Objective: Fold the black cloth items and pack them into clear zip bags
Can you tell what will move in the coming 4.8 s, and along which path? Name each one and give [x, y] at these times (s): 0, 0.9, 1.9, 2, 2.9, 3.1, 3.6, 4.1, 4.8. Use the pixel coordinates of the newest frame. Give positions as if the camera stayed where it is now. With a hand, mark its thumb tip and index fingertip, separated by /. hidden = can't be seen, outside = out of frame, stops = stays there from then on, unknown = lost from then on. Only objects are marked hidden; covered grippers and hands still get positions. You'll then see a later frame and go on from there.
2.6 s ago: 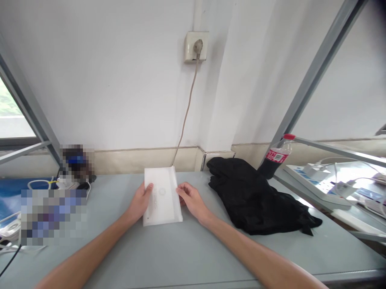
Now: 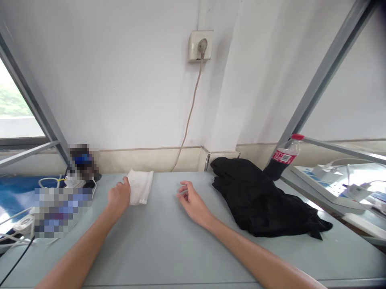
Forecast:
stack of clear zip bags: [139, 187] [125, 187] stops
left hand: [130, 188]/[127, 180] [155, 194]/[154, 186] stops
right hand: [178, 195]/[180, 186] [178, 196]/[178, 187] [230, 170]/[234, 167] [230, 169]/[234, 167] [229, 167]/[234, 158] [230, 168]/[233, 158] [233, 166]/[234, 161] [233, 168]/[233, 168] [237, 166]/[242, 167]

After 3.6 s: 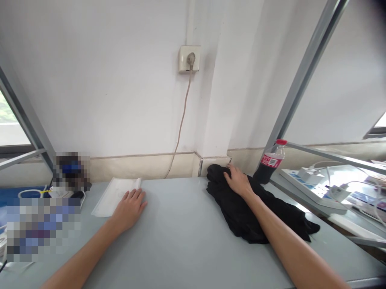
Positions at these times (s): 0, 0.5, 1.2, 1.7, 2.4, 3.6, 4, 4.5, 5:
black cloth: hidden hidden hidden hidden [248, 200] [244, 205] [175, 224] [170, 227] [166, 223]
left hand: [145, 202]/[146, 195] [145, 202]/[146, 194] [145, 202]/[146, 195] [146, 202]/[146, 194] [146, 202]/[146, 195] [150, 198]/[149, 186] [157, 188]/[164, 193] [168, 213]/[171, 205] [166, 212]/[165, 197]
right hand: [226, 172]/[226, 166] [226, 173]/[226, 173] [229, 171]/[234, 172] [236, 174]/[243, 175] [239, 172]/[243, 169] [216, 169]/[212, 166] [184, 174]/[185, 172] [188, 182]/[191, 169] [179, 202]/[172, 188]

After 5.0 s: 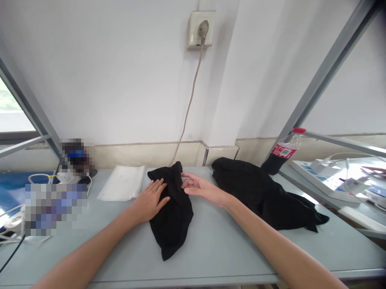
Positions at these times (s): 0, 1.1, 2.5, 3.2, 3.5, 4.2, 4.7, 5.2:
black cloth: [170, 209] [178, 205] [176, 235] [173, 193] [177, 194] [172, 186] [174, 188] [177, 185]
left hand: [170, 198]/[169, 184] [171, 210]/[177, 202] [162, 187]/[160, 178] [152, 171]/[155, 168] [165, 188]/[165, 192] [166, 188]/[165, 183] [167, 191]/[170, 192] [169, 211]/[174, 192]
right hand: [184, 189]/[177, 176] [186, 194]/[181, 187] [190, 185]/[189, 179] [195, 168]/[194, 169] [193, 175]/[207, 189] [186, 190]/[180, 181] [189, 204]/[180, 191] [190, 183]/[195, 192]

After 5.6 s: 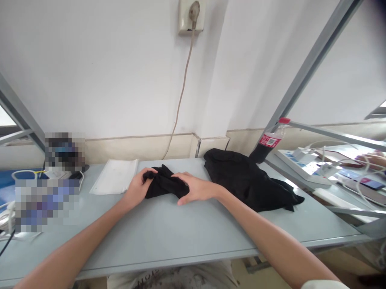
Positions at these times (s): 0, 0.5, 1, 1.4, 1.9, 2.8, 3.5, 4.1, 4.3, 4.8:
right hand: [179, 203]/[171, 177] [179, 170]/[177, 177] [176, 174]/[175, 178] [175, 180]/[175, 178] [174, 178]/[180, 176] [179, 174]/[183, 175] [180, 175]/[180, 170] [180, 177]/[173, 174] [174, 178]/[174, 184] [175, 180]/[180, 179]

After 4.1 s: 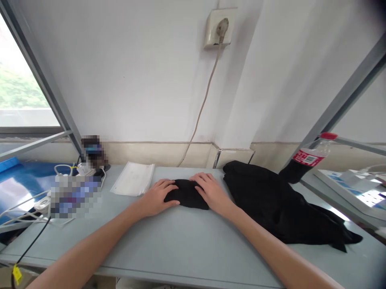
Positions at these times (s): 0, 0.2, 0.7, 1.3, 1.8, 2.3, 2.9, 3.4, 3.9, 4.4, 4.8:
clear zip bag with logo: hidden hidden hidden hidden [136, 175] [177, 182] [168, 179] [168, 178] [181, 183] [181, 181] [182, 186]
black cloth: [186, 193] [184, 191] [187, 194] [191, 211] [196, 199] [200, 213] [198, 202] [199, 216] [200, 214] [199, 215] [200, 217]
left hand: [179, 202]/[181, 188] [169, 188]/[178, 187] [174, 187]/[174, 179] [182, 193]/[183, 184] [143, 175]/[140, 176] [173, 187]/[170, 192] [174, 183]/[172, 191] [174, 183]/[173, 191] [178, 188]/[175, 196] [181, 194]/[180, 199] [179, 193]/[182, 190]
right hand: [197, 186]/[190, 181] [191, 186]/[190, 193] [191, 188]/[197, 187] [189, 198]/[187, 187] [193, 185]/[194, 183] [190, 192]/[187, 191] [192, 183]/[189, 187] [187, 192]/[181, 194] [188, 188]/[186, 192] [188, 186]/[185, 187] [191, 180]/[189, 189]

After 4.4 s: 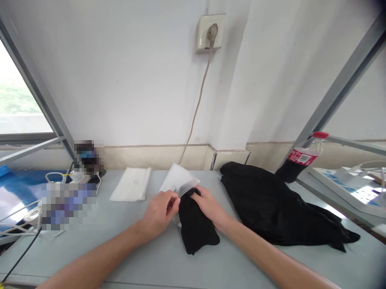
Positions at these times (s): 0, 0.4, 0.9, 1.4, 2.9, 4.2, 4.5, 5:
clear zip bag with logo: [177, 186] [178, 191] [182, 198] [177, 199] [171, 185] [178, 195] [176, 200] [177, 212]
black cloth: [195, 221] [197, 224] [204, 222] [199, 219] [184, 198] [187, 188] [183, 195] [183, 211]
left hand: [177, 200]/[177, 205] [175, 198]/[178, 195] [181, 202]/[180, 187] [177, 200]/[176, 188] [171, 187]/[169, 186] [176, 196]/[178, 192] [166, 181]/[171, 185] [170, 184]/[175, 194]
right hand: [184, 191]/[182, 192] [187, 185]/[185, 194] [186, 186]/[184, 185] [184, 196]/[179, 192] [187, 200]/[185, 192] [197, 178]/[192, 175] [191, 186]/[193, 187] [187, 214]/[181, 198]

